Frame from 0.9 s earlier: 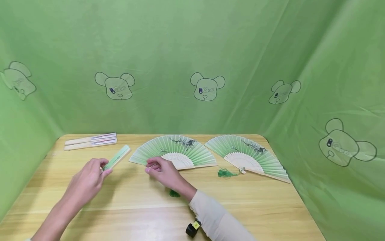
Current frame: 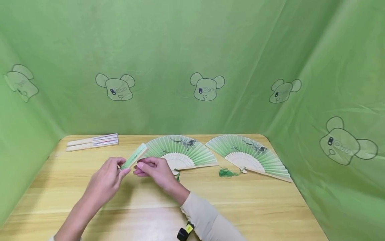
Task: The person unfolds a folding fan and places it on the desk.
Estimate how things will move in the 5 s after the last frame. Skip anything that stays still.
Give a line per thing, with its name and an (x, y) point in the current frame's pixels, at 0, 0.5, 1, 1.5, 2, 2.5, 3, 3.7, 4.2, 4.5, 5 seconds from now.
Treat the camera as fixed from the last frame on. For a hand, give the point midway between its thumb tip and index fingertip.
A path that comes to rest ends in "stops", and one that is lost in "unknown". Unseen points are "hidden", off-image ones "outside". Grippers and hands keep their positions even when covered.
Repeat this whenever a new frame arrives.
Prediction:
green folding fan: (125, 167) (132, 167) (140, 168) (150, 174) (161, 177) (169, 185) (171, 187) (173, 189) (174, 188) (173, 187) (173, 184)
left hand: (137, 164) (144, 165) (153, 167) (160, 167) (169, 174) (177, 182) (179, 186) (181, 192) stops
right hand: (148, 162) (150, 162) (159, 160) (168, 160) (179, 162) (186, 170) (186, 181) (186, 189) (187, 187) stops

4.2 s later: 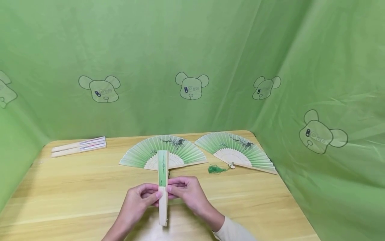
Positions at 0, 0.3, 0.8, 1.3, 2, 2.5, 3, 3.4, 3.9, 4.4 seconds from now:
green folding fan: (163, 187) (162, 186) (162, 183) (162, 180) (161, 174) (161, 171) (161, 170) (160, 169) (160, 166) (160, 164)
left hand: (172, 190) (171, 190) (169, 189) (168, 187) (163, 185) (162, 185) (160, 185) (158, 185) (156, 184) (155, 183)
right hand: (176, 185) (176, 185) (176, 183) (178, 181) (182, 178) (184, 177) (186, 177) (186, 176) (189, 174) (191, 173)

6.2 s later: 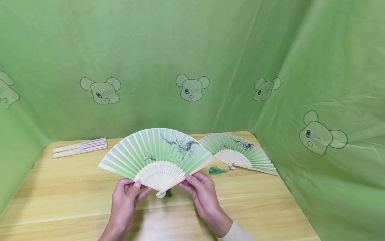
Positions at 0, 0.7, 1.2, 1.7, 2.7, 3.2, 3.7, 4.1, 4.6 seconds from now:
green folding fan: (158, 158) (155, 155) (154, 154) (155, 154) (159, 152) (164, 157) (160, 163) (148, 167) (128, 174)
left hand: (150, 180) (145, 178) (143, 177) (145, 175) (138, 174) (135, 175) (129, 178) (112, 184) (91, 190)
right hand: (194, 174) (194, 176) (193, 177) (195, 175) (203, 172) (214, 169) (216, 176) (209, 180) (196, 190)

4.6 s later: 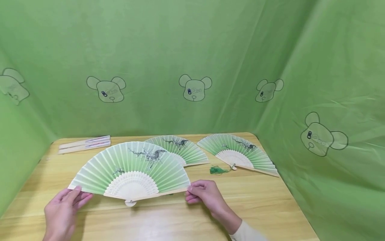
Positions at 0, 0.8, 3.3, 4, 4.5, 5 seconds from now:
green folding fan: (131, 171) (105, 190) (101, 196) stops
right hand: (197, 188) (173, 203) (167, 199) (167, 198) (168, 199) (171, 196)

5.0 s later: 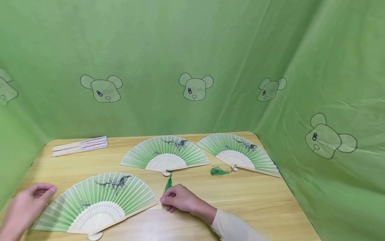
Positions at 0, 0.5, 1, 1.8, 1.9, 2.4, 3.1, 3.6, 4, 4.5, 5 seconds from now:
white and purple folding fan: (80, 149) (80, 149) (80, 149) (80, 149) (80, 149) (80, 149) (79, 149) (79, 149) (80, 152) (81, 155) (82, 158)
left hand: (67, 184) (77, 173) (84, 163) (86, 154) (87, 153) (88, 152) (86, 152) (88, 150) (91, 151) (91, 155) (93, 159)
right hand: (171, 200) (170, 199) (170, 196) (167, 194) (167, 194) (164, 188) (156, 186) (153, 179) (151, 175) (150, 171) (149, 170)

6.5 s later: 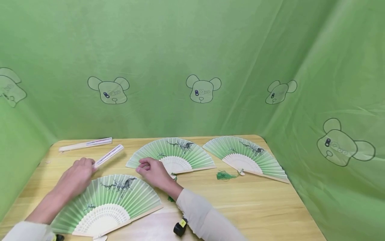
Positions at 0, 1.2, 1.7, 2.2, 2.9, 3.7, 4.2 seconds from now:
white and purple folding fan: (96, 165) (109, 168) (114, 172) (122, 173) (142, 174) (162, 178) (169, 185)
left hand: (106, 165) (118, 168) (125, 171) (131, 173) (153, 174) (171, 181) (180, 188)
right hand: (148, 164) (139, 163) (138, 164) (142, 166) (160, 167) (178, 173) (185, 178)

